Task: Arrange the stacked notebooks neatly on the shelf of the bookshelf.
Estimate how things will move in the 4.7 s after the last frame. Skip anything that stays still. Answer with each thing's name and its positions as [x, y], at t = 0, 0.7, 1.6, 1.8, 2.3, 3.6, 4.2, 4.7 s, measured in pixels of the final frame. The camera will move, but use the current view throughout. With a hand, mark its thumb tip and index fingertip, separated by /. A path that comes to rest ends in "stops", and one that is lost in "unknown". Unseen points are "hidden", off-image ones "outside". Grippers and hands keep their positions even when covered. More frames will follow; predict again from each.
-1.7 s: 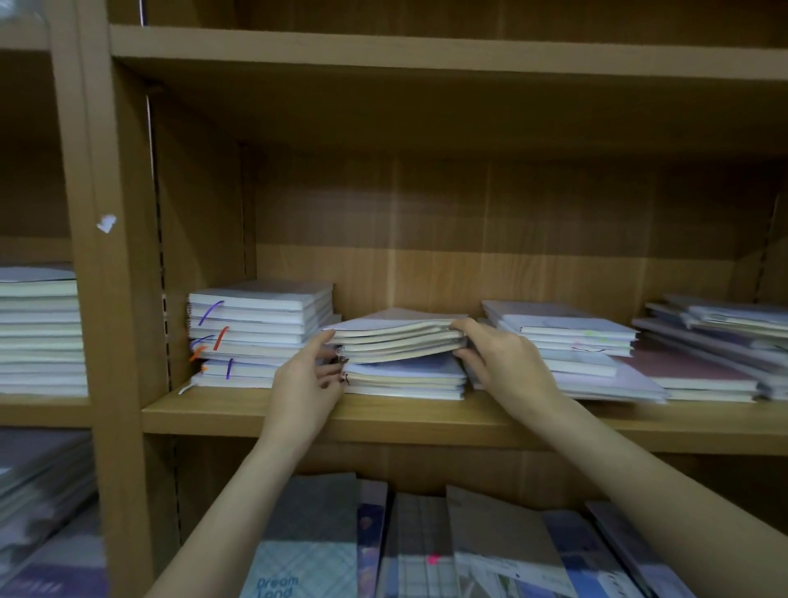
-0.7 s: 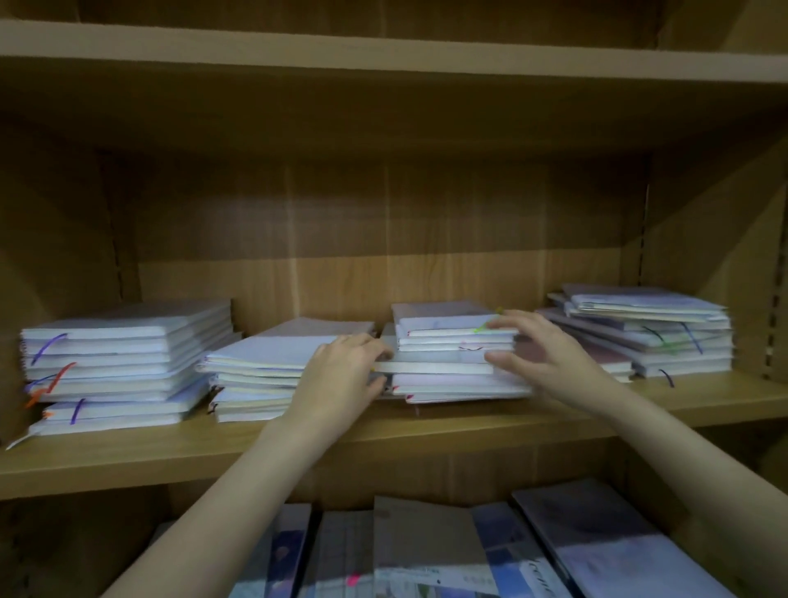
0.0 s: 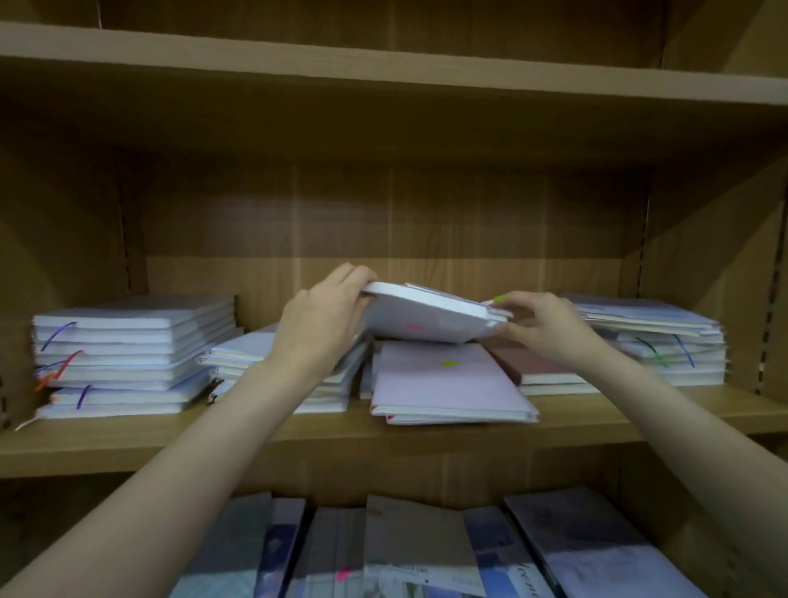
bunch of thin white notebooks: [252, 353] [252, 353] [252, 353] [252, 353] [252, 353] [252, 353] [234, 330] [260, 346]
gray-green notebook with yellow ribbon: [425, 316] [397, 303] [160, 204] [107, 245] [128, 306] [156, 303] stops
small bunch of lavender notebooks with lime and pink ribbons: [462, 302] [473, 324] [437, 338] stops
large pale pink notebooks: [449, 385] [430, 365] [452, 378] stops
left hand: [376, 293]/[372, 286] [349, 282]/[339, 280] [98, 210]/[121, 201] [48, 263]/[63, 226] [68, 394]/[73, 360] [261, 398]/[244, 314] [237, 392]/[187, 325] [226, 400]/[217, 353]
right hand: [490, 325]/[486, 303] [453, 386]/[462, 290] [233, 208]/[248, 185] [169, 254]/[159, 228] [171, 308]/[177, 290] [349, 407]/[346, 341] [305, 347]/[316, 335] [336, 341]/[343, 355]

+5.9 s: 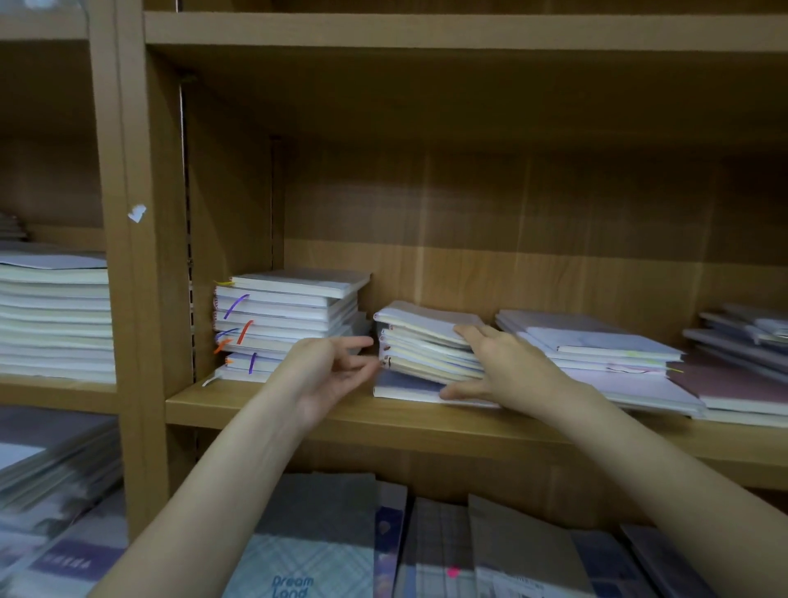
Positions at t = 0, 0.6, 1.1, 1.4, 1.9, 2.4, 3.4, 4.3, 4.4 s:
bunch of thin white notebooks: [431, 339] [432, 342] [441, 338] [440, 343] [445, 346] [459, 349] stops
bunch of thin lavender notebooks: [751, 321] [751, 321] [751, 321] [751, 321] [751, 321] [751, 321] outside outside outside
left hand: [347, 377]/[374, 348] [371, 327]/[374, 350] [384, 307]/[382, 336] [379, 309]/[380, 336] [384, 332]/[388, 335] [523, 315]/[510, 290] outside outside/[779, 296] [758, 337]/[740, 276]
right hand: [431, 391]/[448, 324] [434, 371]/[458, 335] [445, 363]/[462, 320] [445, 376]/[468, 338] [452, 377]/[471, 331] [710, 356]/[722, 321] outside outside outside

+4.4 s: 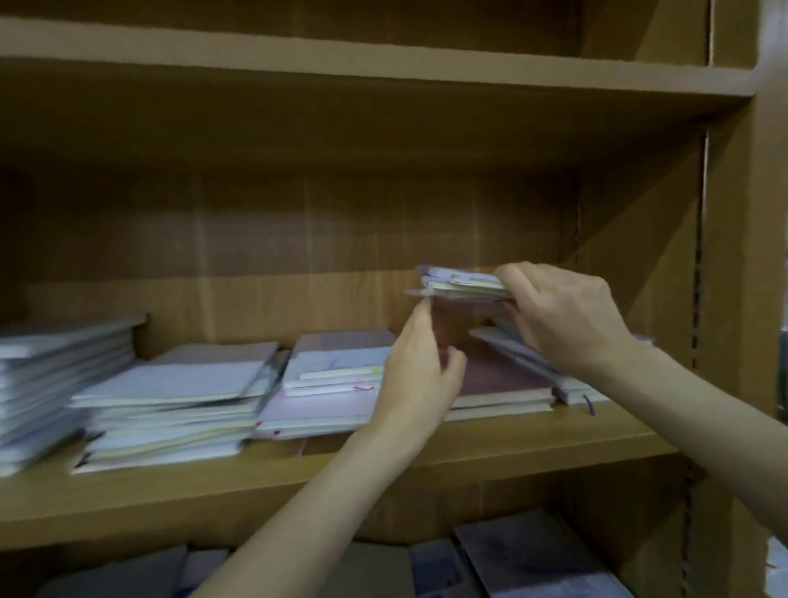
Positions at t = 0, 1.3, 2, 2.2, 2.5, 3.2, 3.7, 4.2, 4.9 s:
bunch of thin lavender notebooks: [465, 285] [327, 337] [176, 364] [201, 362] stops
lavender notebook with blue ribbon: [462, 296] [288, 367] [191, 377] [191, 377] [251, 363] [300, 335] [327, 343] [336, 353] [344, 351]
blue notebook with dark green ribbon: [523, 330] [523, 330] [523, 330] [523, 330] [523, 330] [523, 330] [523, 330] [523, 330] [555, 335]
left hand: [451, 339]/[437, 283] [272, 347]/[280, 336] [78, 436]/[86, 373] [84, 412]/[57, 356] [137, 414]/[165, 366] [215, 413]/[240, 374] [241, 413]/[259, 359] [267, 413]/[252, 362] [485, 379]/[487, 355]
right hand: [499, 308]/[508, 283] [328, 356]/[341, 334] [166, 395]/[205, 367] [196, 369]/[237, 343] [321, 350]/[345, 351] [366, 332]/[370, 334] [388, 339]/[396, 333] [383, 390]/[387, 351] [551, 342]/[572, 322]

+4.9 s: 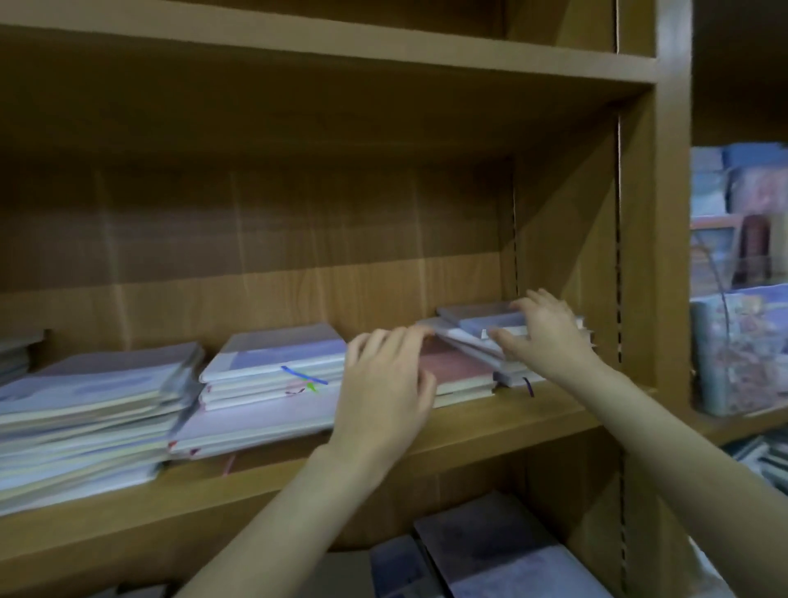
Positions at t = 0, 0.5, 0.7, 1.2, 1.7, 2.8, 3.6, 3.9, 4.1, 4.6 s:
blue notebook with dark green ribbon: [492, 321] [484, 294] [502, 297] [524, 292] [521, 284] [517, 291] [515, 289] [547, 279] [563, 278] [563, 277]
pair of white notebooks with lime ribbons: [474, 343] [474, 343] [474, 343] [529, 337] [529, 332] [534, 332] [524, 329] [529, 328] [536, 327] [541, 324]
left hand: [421, 371]/[424, 345] [427, 371]/[424, 347] [449, 366]/[444, 330] [493, 350]/[498, 331] [482, 326]/[481, 311] [490, 332]/[485, 324] [476, 355]/[499, 342] [484, 357]/[498, 341] [511, 343]/[486, 323] [489, 330]/[500, 321]
right hand: [489, 328]/[509, 307] [496, 279]/[514, 296] [526, 282]/[551, 301] [576, 265]/[570, 265] [564, 248]/[572, 252] [558, 272]/[570, 275] [550, 275]/[562, 274] [577, 248]/[589, 249] [598, 254]/[610, 256] [593, 251]/[605, 256]

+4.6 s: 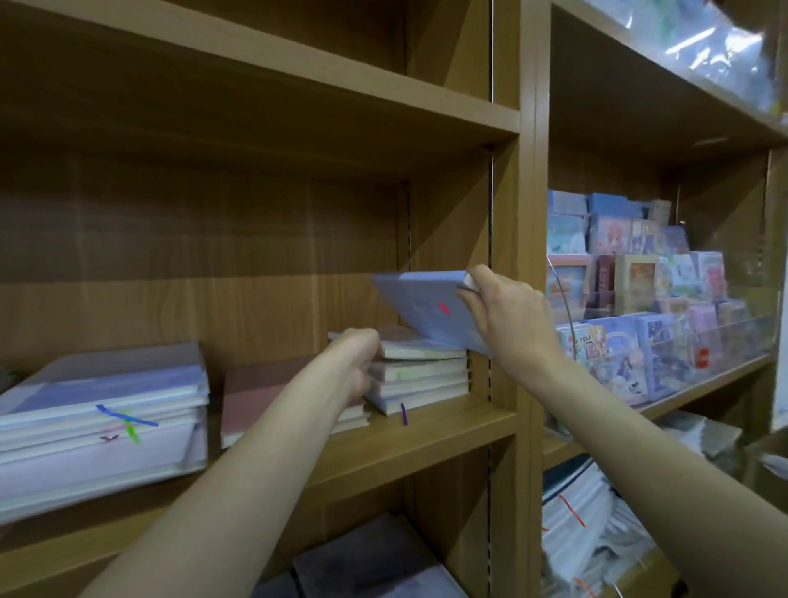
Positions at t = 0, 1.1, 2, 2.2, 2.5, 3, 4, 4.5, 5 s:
blue notebook with dark green ribbon: [433, 307] [414, 306] [310, 408] stops
pair of white notebooks with lime ribbons: [412, 353] [400, 329] outside outside outside outside outside stops
left hand: [368, 356]/[380, 347] [366, 299]/[366, 301] outside outside unknown
right hand: [461, 284]/[472, 288] [434, 312]/[441, 306] outside outside outside outside outside outside [377, 343]/[369, 343]

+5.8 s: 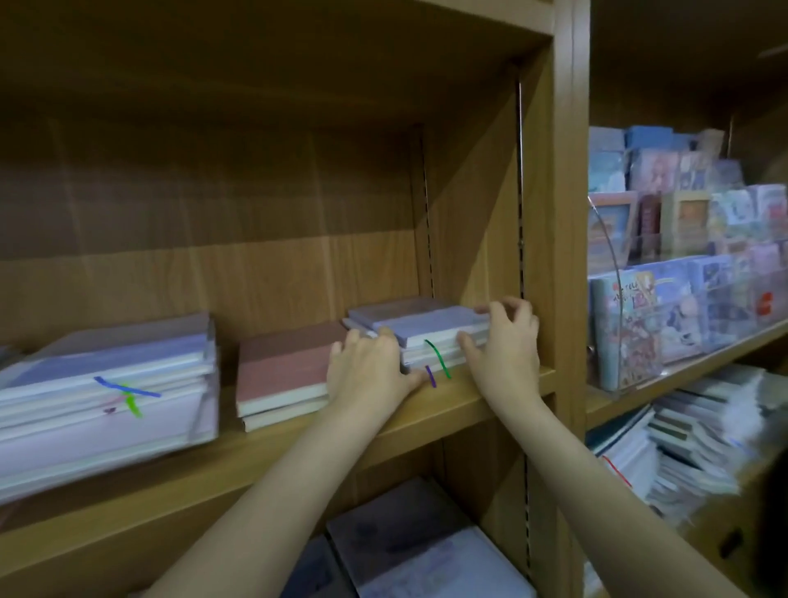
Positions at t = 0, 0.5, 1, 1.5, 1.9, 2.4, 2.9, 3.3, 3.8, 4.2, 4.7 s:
blue notebook with dark green ribbon: [416, 321] [430, 319] [427, 317] [428, 310] [318, 265] outside outside outside hidden outside outside
left hand: [429, 360]/[394, 336] [408, 361]/[389, 296] [381, 332]/[401, 339] [415, 307]/[409, 303] [292, 290]/[277, 250] outside outside outside unknown
right hand: [463, 328]/[475, 305] [482, 335]/[479, 307] [486, 340]/[480, 309] [483, 335]/[482, 304] [481, 341]/[490, 311] [162, 287]/[204, 269] outside outside outside outside outside

